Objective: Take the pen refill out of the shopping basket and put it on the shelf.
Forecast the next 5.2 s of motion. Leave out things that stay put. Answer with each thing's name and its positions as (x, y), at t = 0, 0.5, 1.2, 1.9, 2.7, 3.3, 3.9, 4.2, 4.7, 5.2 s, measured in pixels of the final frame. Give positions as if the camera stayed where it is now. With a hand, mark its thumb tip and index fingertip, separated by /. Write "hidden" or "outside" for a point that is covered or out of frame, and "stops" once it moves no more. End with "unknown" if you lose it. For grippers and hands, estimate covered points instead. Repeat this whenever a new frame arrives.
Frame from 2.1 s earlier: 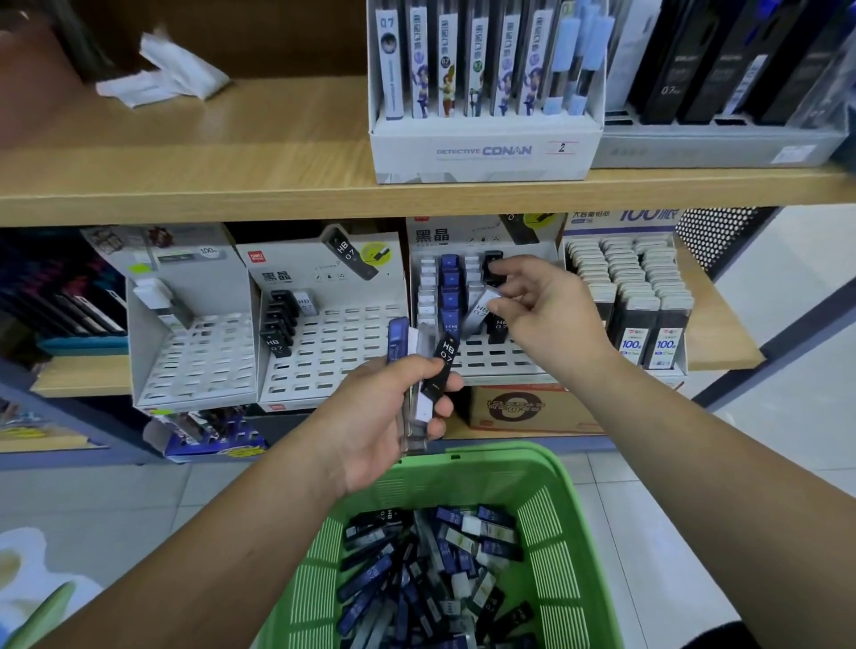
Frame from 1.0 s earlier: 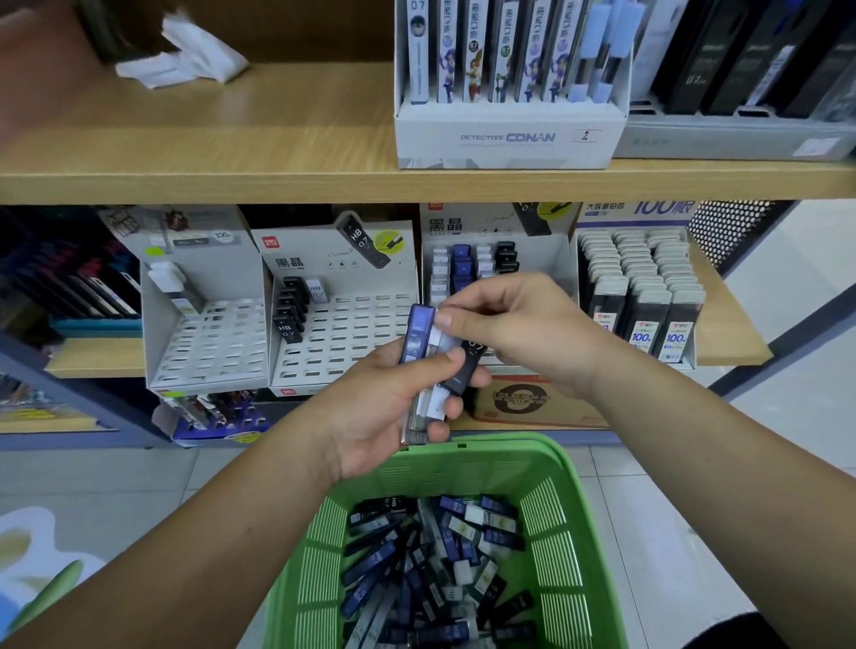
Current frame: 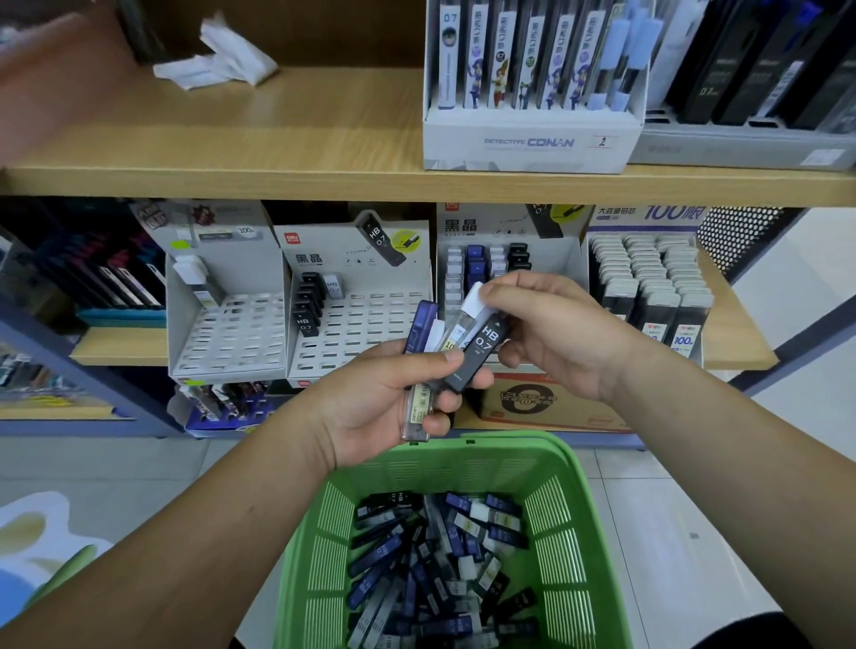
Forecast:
black pencil lead case: (476, 352) (431, 351) (326, 315) (303, 329) (300, 333) stops
gray pencil lead case: hidden hidden (258, 343) (222, 337) (313, 373) (528, 313) (498, 315) (501, 321) hidden hidden
blue pencil lead case: (420, 329) (369, 335) (208, 342) (174, 344) (244, 337) (380, 329) (372, 341) (368, 342) (383, 361) (392, 304)
white-capped clear lead case: (463, 322) (411, 322) (225, 327) (186, 329) (265, 328) (407, 350) (406, 351) (403, 350) (426, 360) (370, 376)
white-capped clear lead case: (421, 388) (372, 400) hidden hidden hidden hidden hidden hidden hidden (335, 381)
left hand: (464, 365)/(487, 365) (419, 363)/(439, 366) (262, 347)/(274, 358) (228, 357)/(243, 361) (306, 354)/(294, 372) (416, 355)/(417, 371) (410, 356)/(410, 381) (405, 360)/(409, 372) (416, 380)/(415, 406) (362, 384)/(364, 395)
right hand: (480, 297)/(476, 301) (443, 297)/(424, 291) (333, 305)/(342, 296) (311, 324)/(305, 320) (340, 375)/(334, 357) (528, 322)/(543, 327) (500, 323)/(508, 326) (507, 327)/(518, 340) (457, 316)/(475, 327) (390, 289)/(416, 286)

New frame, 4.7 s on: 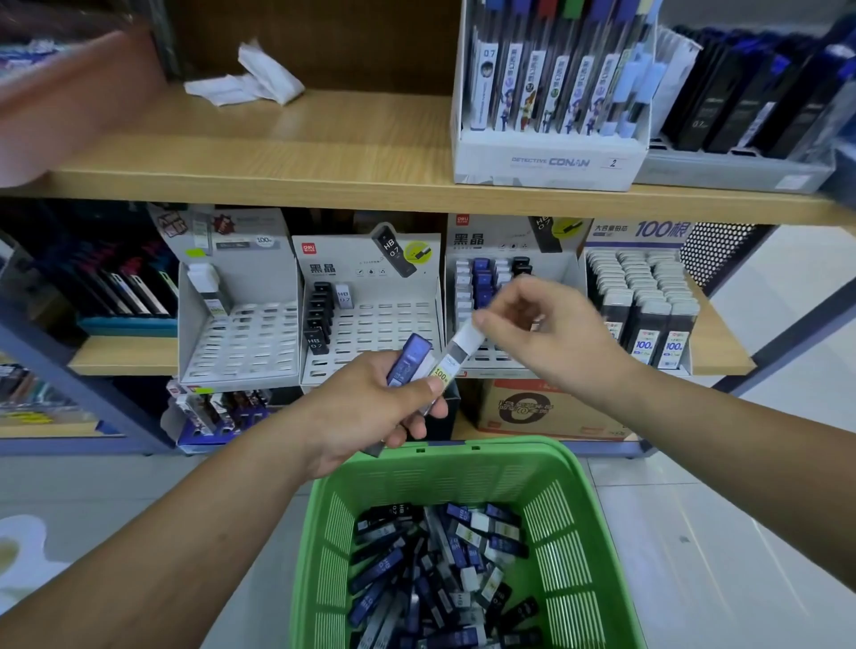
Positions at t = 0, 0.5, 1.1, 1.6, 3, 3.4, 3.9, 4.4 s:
blue pencil lead case: (408, 361) (420, 306) (362, 286) (362, 291) hidden (363, 291) stops
white-capped clear lead case: (452, 359) (396, 375) (300, 330) (296, 318) (228, 293) (194, 288) (184, 292) (184, 292)
white-capped clear lead case: hidden (358, 382) (275, 383) (258, 375) hidden (142, 361) (159, 333) (160, 330)
left hand: (439, 379)/(438, 405) (385, 386)/(386, 396) (302, 355)/(310, 351) (294, 341)/(298, 349) (179, 344)/(193, 347) (137, 317)/(155, 328) (97, 329)/(90, 319) (99, 301)/(117, 350)
right hand: (477, 319)/(494, 329) (416, 293)/(442, 290) (359, 292)/(368, 267) (368, 292)/(356, 281) (242, 297)/(232, 285) (208, 291)/(208, 282) (211, 309)/(213, 309) (182, 296)/(182, 302)

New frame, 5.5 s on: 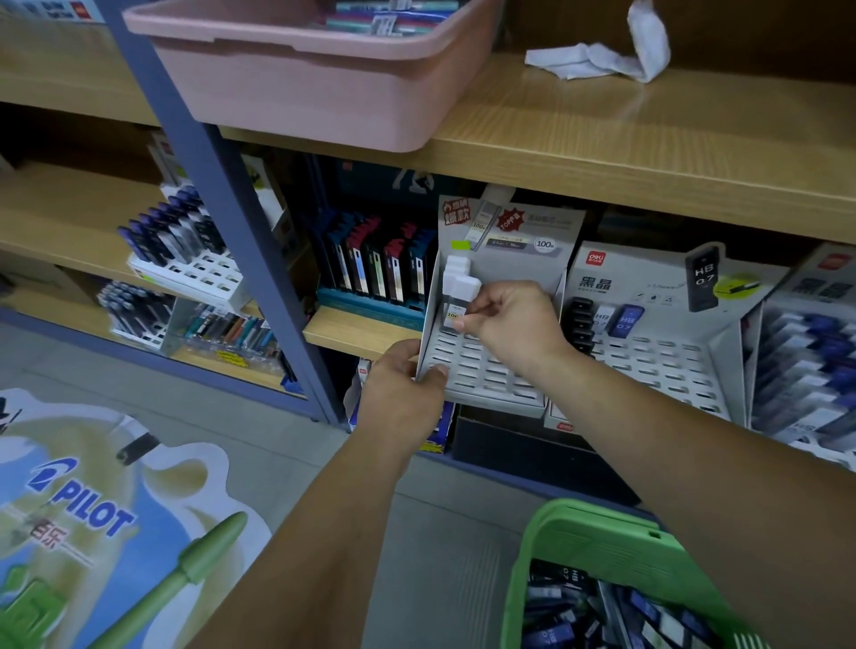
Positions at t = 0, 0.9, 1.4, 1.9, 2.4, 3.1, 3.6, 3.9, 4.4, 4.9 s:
blue pencil lead case: hidden hidden hidden hidden hidden hidden (677, 615) (685, 609) (756, 606) outside
bunch of pencil lead cases: hidden hidden hidden hidden hidden hidden (595, 647) (600, 633) (675, 625) (761, 577)
left hand: (440, 362)/(439, 342) (457, 412)/(421, 428) outside outside outside outside/(553, 648) outside outside (751, 618)/(685, 626) (828, 538)/(791, 549)
right hand: (451, 323)/(464, 320) (583, 478)/(610, 492) outside outside/(666, 609) outside/(676, 635) outside outside/(661, 646) outside outside outside/(817, 586)

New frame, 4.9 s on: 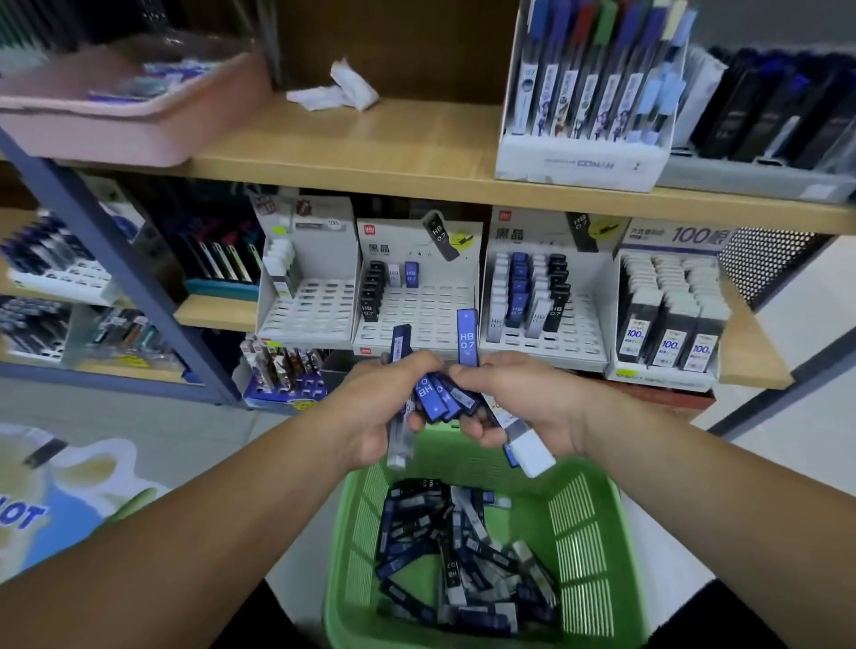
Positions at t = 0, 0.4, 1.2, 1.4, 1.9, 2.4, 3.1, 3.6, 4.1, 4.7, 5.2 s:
white-capped clear lead case: (519, 439) (531, 432) (505, 403) (505, 374) (495, 365) (472, 340) (275, 271) (283, 285) (267, 276) (271, 279) (274, 281)
blue pencil lead case: (467, 340) (467, 348) hidden hidden hidden (426, 334) (239, 314) (238, 313) (240, 308) (301, 312) (379, 324)
bunch of pencil lead cases: (423, 396) (393, 364) (408, 366) (415, 378) (447, 384) (398, 375) (217, 354) (219, 354) (220, 349) (257, 338) (322, 330)
left hand: (447, 365)/(447, 381) (416, 334)/(406, 345) (434, 338)/(429, 345) (438, 365)/(435, 366) (489, 356)/(483, 358) (429, 341)/(429, 342) (242, 318)/(234, 318) (236, 316)/(235, 314) (239, 314)/(238, 309) (287, 312)/(292, 305) (352, 314)/(350, 306)
right hand: (448, 375)/(441, 391) (461, 375)/(460, 382) (453, 379)/(443, 374) (476, 349)/(457, 322) (476, 312)/(460, 305) (490, 286)/(477, 318) (268, 288)/(275, 283) (280, 298)/(284, 297) (264, 271)/(268, 260) (315, 308)/(302, 288) (396, 332)/(396, 325)

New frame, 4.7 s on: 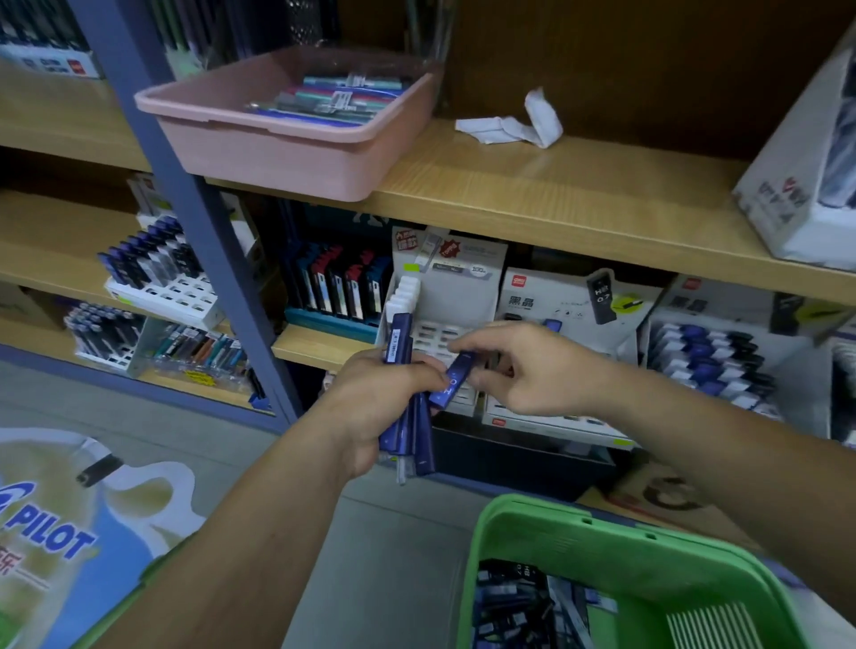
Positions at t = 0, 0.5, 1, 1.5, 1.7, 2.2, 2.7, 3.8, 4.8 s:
blue pencil lead case: (452, 379) (539, 400) (565, 333) (549, 340) (552, 337) stops
bunch of pencil lead cases: (405, 408) (476, 404) (490, 387) (490, 383) (493, 384) (537, 394) (634, 420) (611, 414) (679, 495)
blue pencil lead case: hidden hidden hidden hidden hidden (576, 387) (668, 391) (728, 401) hidden
left hand: (444, 380)/(446, 371) (513, 387)/(512, 378) (505, 350)/(505, 365) (498, 344)/(493, 358) (504, 344)/(498, 359) (554, 334)/(543, 357) (684, 379)/(662, 380) (650, 360)/(610, 366) (755, 469)/(725, 455)
right hand: (469, 375)/(448, 346) (560, 414)/(562, 406) (554, 349)/(562, 349) (548, 355)/(550, 357) (551, 351)/(564, 354) (598, 402)/(602, 410) (692, 415)/(703, 436) (727, 390)/(741, 385) (686, 386)/(692, 395)

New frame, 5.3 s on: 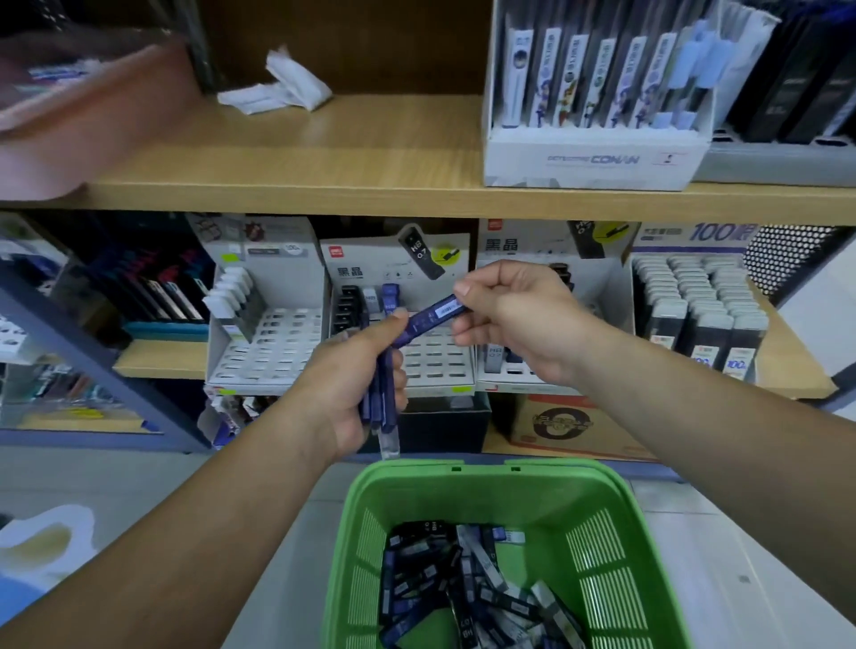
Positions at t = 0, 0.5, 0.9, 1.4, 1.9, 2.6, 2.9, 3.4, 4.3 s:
bunch of pencil lead cases: (381, 388) (353, 395) (416, 388) (428, 380) (436, 378) (434, 355) (417, 352) (428, 381) (451, 388)
blue pencil lead case: (429, 318) (414, 385) (520, 333) (534, 346) (527, 354) (534, 342) (534, 342) (534, 342) hidden
gray pencil lead case: hidden hidden hidden hidden hidden (462, 383) (450, 376) (485, 344) (522, 324)
left hand: (409, 313)/(410, 333) (394, 347)/(398, 330) (454, 313)/(430, 337) (459, 314)/(438, 332) (451, 309)/(431, 329) (447, 314)/(429, 314) (422, 313)/(409, 315) (466, 315)/(456, 332) (489, 334)/(484, 340)
right hand: (456, 294)/(456, 295) (420, 377)/(406, 360) (521, 339)/(520, 323) (532, 340)/(539, 338) (523, 351)/(533, 338) (465, 395)/(462, 398) (465, 408)/(464, 397) (501, 376)/(501, 355) (543, 357)/(533, 352)

